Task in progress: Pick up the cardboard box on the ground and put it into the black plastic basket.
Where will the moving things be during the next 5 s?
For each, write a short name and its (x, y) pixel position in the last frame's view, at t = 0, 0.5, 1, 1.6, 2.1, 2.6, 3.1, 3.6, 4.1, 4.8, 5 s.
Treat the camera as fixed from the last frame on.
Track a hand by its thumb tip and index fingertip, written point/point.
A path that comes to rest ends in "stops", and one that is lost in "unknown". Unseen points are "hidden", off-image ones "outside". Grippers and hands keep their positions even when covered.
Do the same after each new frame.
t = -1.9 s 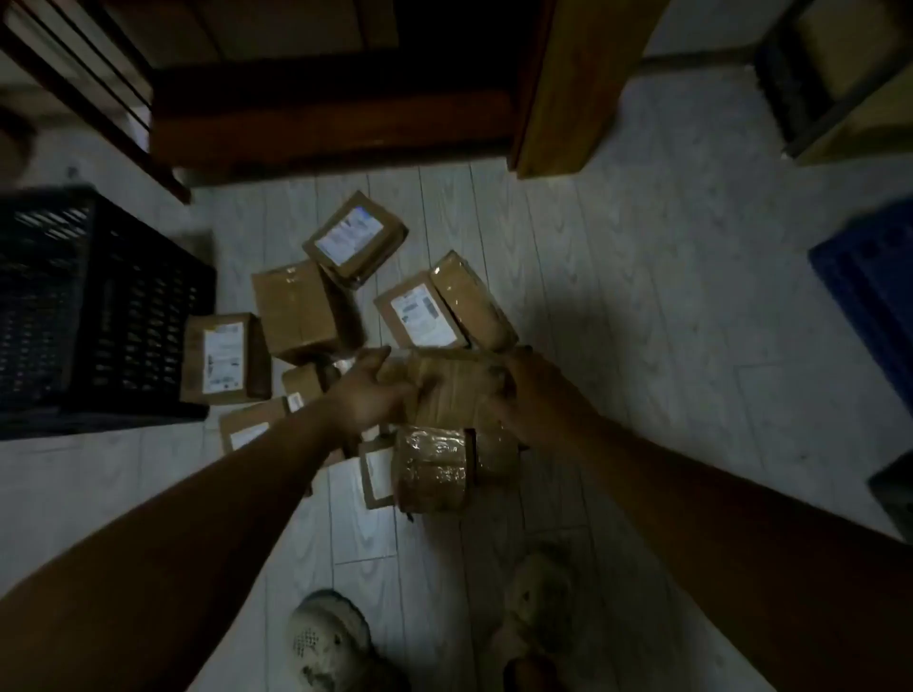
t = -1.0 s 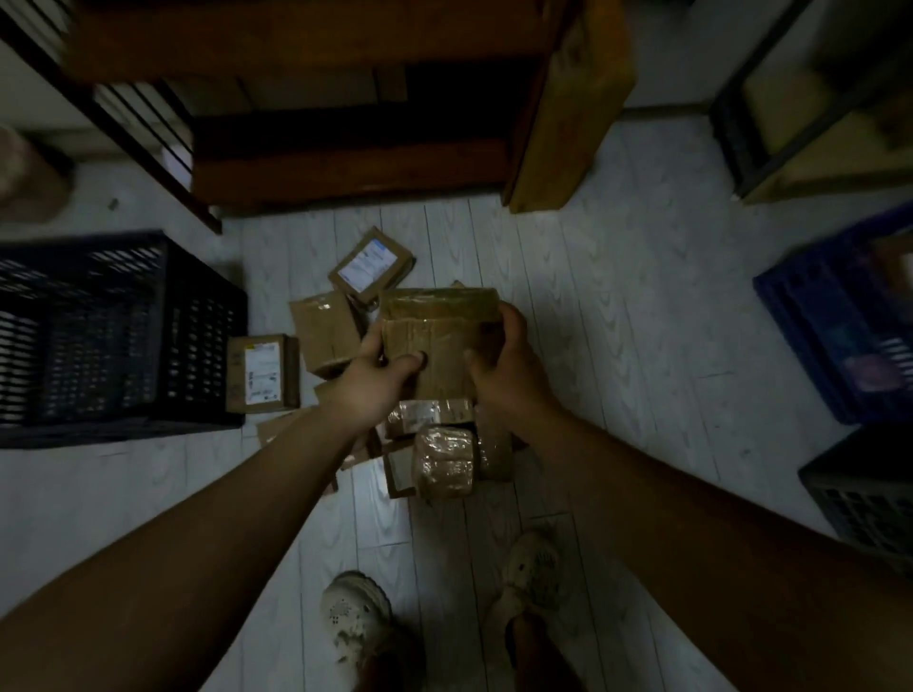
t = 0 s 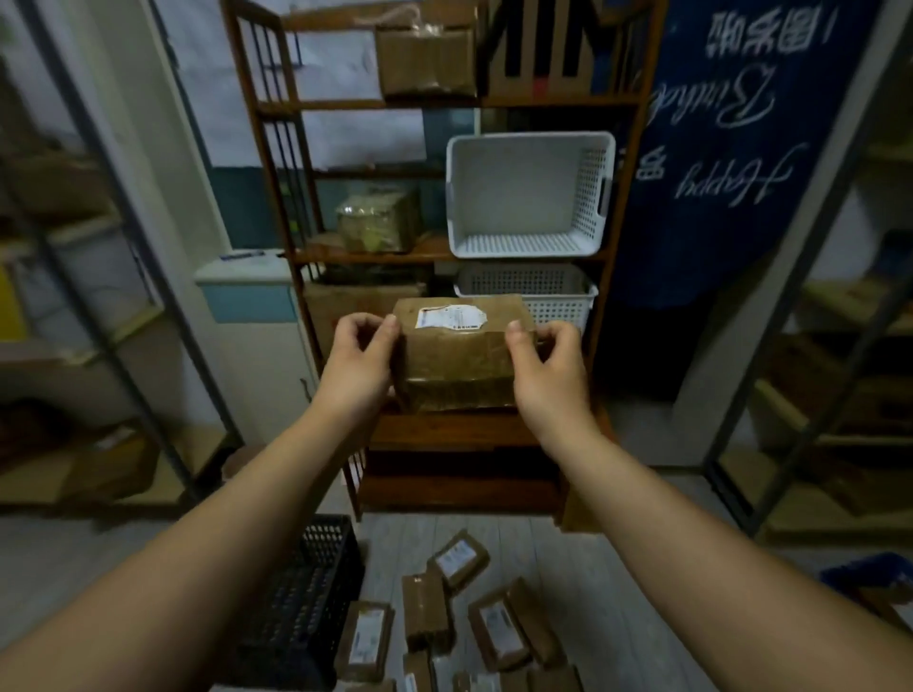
small cardboard box with torn white label: (459, 350) (223, 305) (77, 315) (126, 296) (188, 377) (242, 533) (261, 574) (256, 570) (241, 570) stops
left hand: (387, 315)/(390, 313) (92, 336)/(87, 290) outside (29, 297)/(20, 265) (104, 366)/(113, 342) (202, 520)/(207, 510) (232, 579)/(235, 563) (228, 574)/(229, 564) (212, 573)/(219, 555) (90, 462)/(108, 435) (52, 451)/(78, 414)
right hand: (516, 318)/(527, 328) (198, 308)/(220, 290) (22, 337)/(34, 296) (91, 295)/(106, 271) (141, 369)/(165, 353) (221, 532)/(237, 515) (252, 579)/(257, 569) (245, 577)/(254, 566) (236, 570)/(244, 569) (141, 463)/(183, 442) (101, 462)/(155, 432)

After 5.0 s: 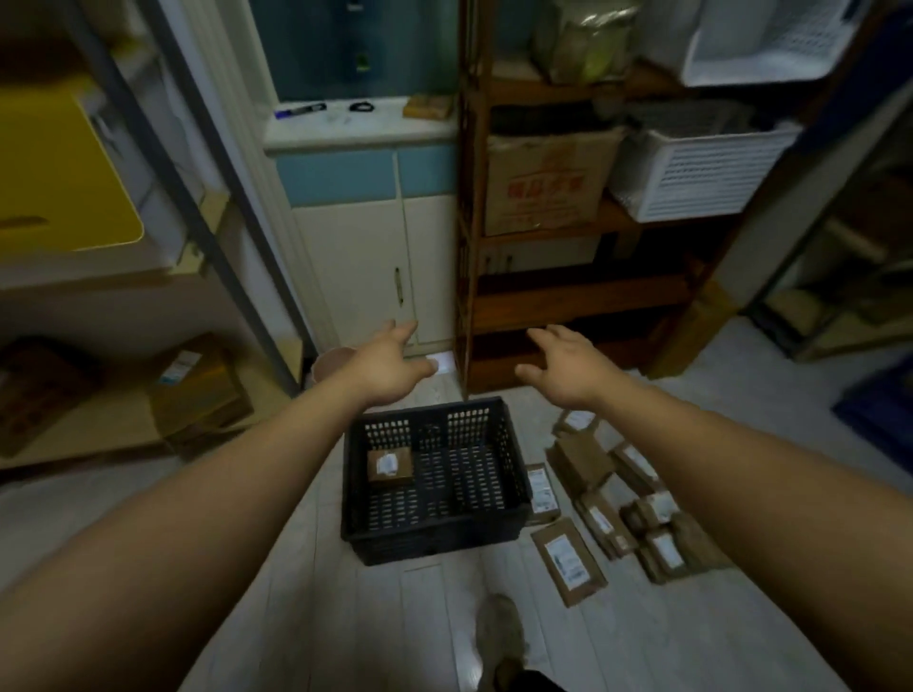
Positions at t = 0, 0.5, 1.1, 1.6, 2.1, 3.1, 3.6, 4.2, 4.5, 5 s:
squarish cardboard box wrapped in shiny tape: hidden (702, 538) (702, 538) (702, 538) (702, 538) (704, 526) (732, 467) (774, 431) (901, 364) outside
left hand: (438, 358)/(410, 314) (757, 369)/(708, 286) outside outside/(897, 377) (845, 488)/(810, 477) (708, 520)/(685, 507) (725, 466)/(706, 446) (751, 423)/(736, 408) (885, 354)/(849, 333) outside
right hand: (515, 359)/(530, 320) (843, 397)/(857, 326) outside outside outside/(888, 455) (708, 512)/(701, 494) (742, 459)/(744, 436) (792, 422)/(793, 402) outside/(906, 321) outside

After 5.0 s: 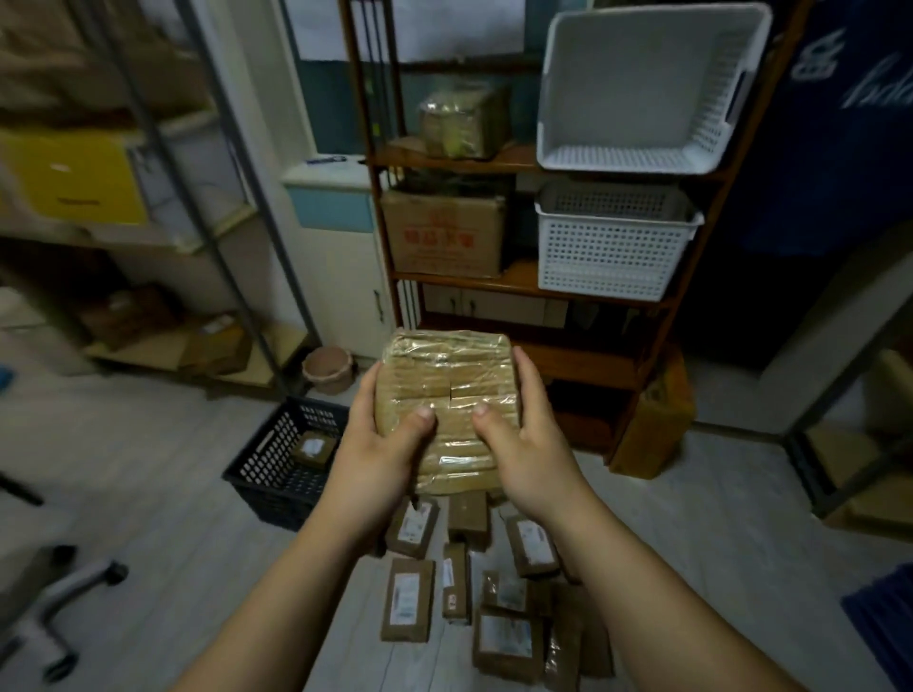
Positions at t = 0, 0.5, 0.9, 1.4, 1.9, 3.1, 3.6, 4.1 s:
squarish cardboard box wrapped in shiny tape: (448, 411) (196, 320) (211, 284) (250, 283) (291, 370) (304, 489) (298, 488) (293, 480)
left hand: (428, 408)/(399, 354) (135, 305)/(132, 264) (162, 261)/(159, 233) (217, 255)/(227, 245) (270, 341)/(276, 330) (299, 462)/(296, 464) (292, 478)/(287, 468) (294, 458)/(290, 456)
right hand: (468, 399)/(510, 334) (202, 312)/(243, 261) (209, 265)/(242, 236) (236, 263)/(270, 250) (281, 347)/(306, 342) (299, 477)/(315, 470) (293, 477)/(310, 470) (308, 464)/(318, 466)

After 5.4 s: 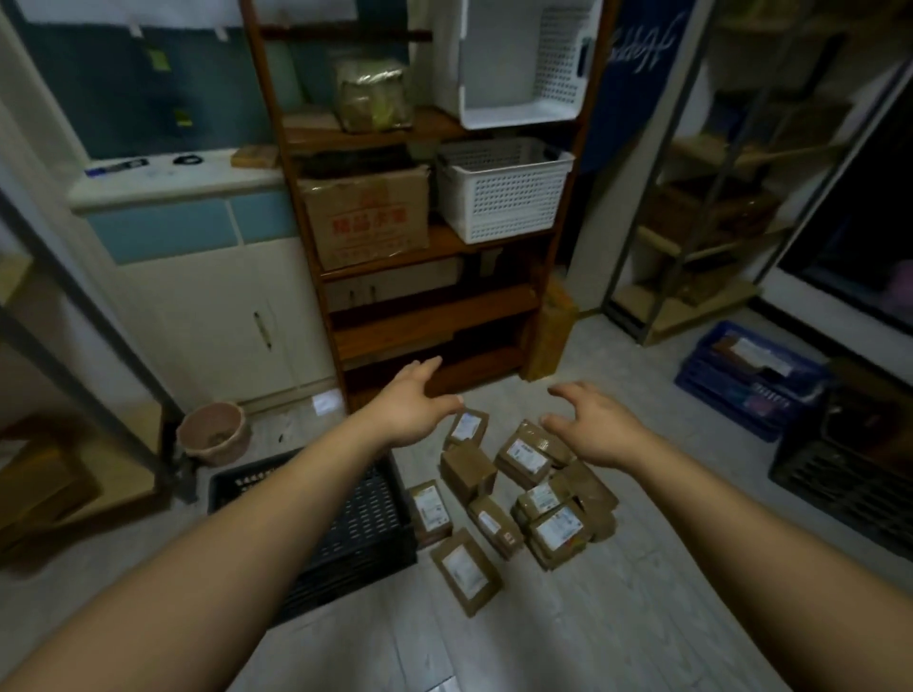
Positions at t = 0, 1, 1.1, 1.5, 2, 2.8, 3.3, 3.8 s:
narrow cardboard box with red sticker: (495, 525) (495, 525) (495, 525) (495, 525) (491, 519) (488, 482) (506, 375) (519, 302)
left hand: (465, 391)/(440, 349) (539, 438)/(515, 402) (532, 444)/(503, 412) (495, 486)/(488, 456) (484, 517)/(474, 488) (481, 477)/(465, 467) (495, 376)/(460, 350) (492, 340)/(464, 268)
right hand: (536, 409)/(548, 378) (625, 419)/(618, 402) (596, 421)/(595, 414) (524, 472)/(525, 468) (499, 544)/(497, 504) (514, 497)/(503, 460) (548, 390)/(521, 340) (567, 325)/(547, 250)

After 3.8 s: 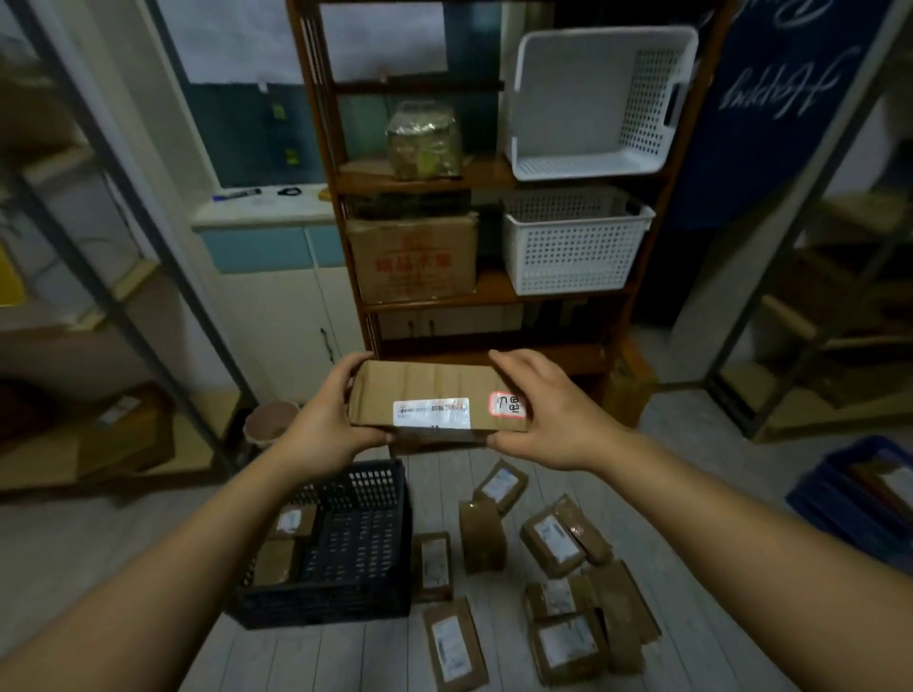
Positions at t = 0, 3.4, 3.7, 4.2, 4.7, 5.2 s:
narrow cardboard box with red sticker: (439, 397) (283, 589) stops
left hand: (396, 434)/(378, 350) (259, 580)/(272, 557) (234, 518)/(236, 508) (182, 458)/(189, 421) (247, 466)/(265, 394) (574, 603)/(565, 508)
right hand: (485, 438)/(489, 341) (292, 575)/(296, 552) (278, 525)/(297, 507) (261, 458)/(292, 432) (354, 498)/(411, 444) (657, 668)/(697, 590)

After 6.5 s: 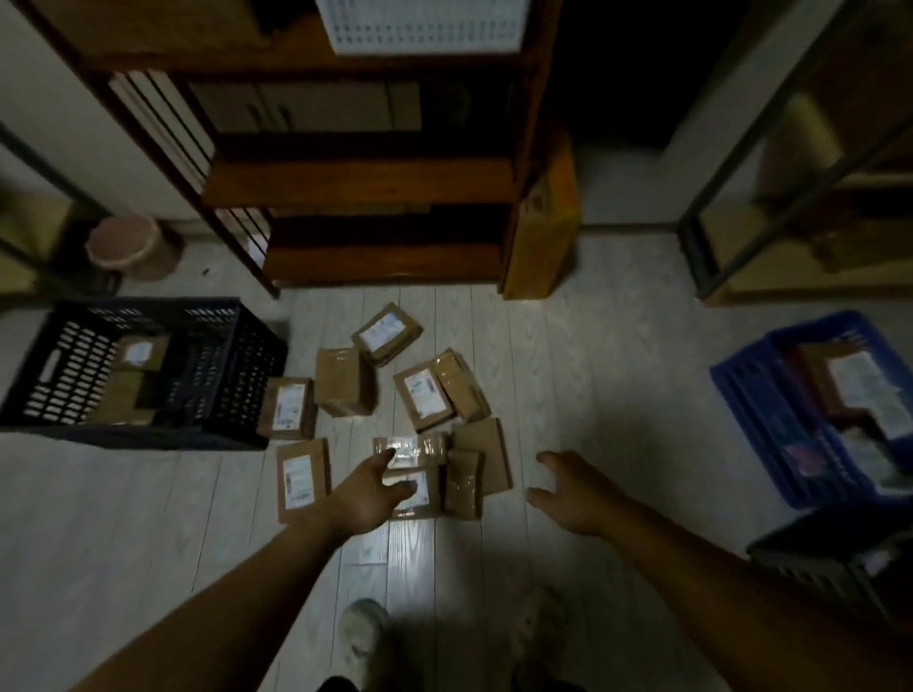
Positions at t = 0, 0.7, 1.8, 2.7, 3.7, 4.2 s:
flat taped cardboard box with white and yellow label: (462, 482) (462, 484) (447, 429) (187, 369) outside outside
left hand: (418, 481)/(425, 461) (453, 471)/(446, 435) (439, 427)/(440, 414) (96, 339)/(94, 258) outside outside
right hand: (520, 483)/(537, 445) (464, 472)/(475, 439) (449, 430)/(458, 404) (160, 363)/(227, 208) outside outside

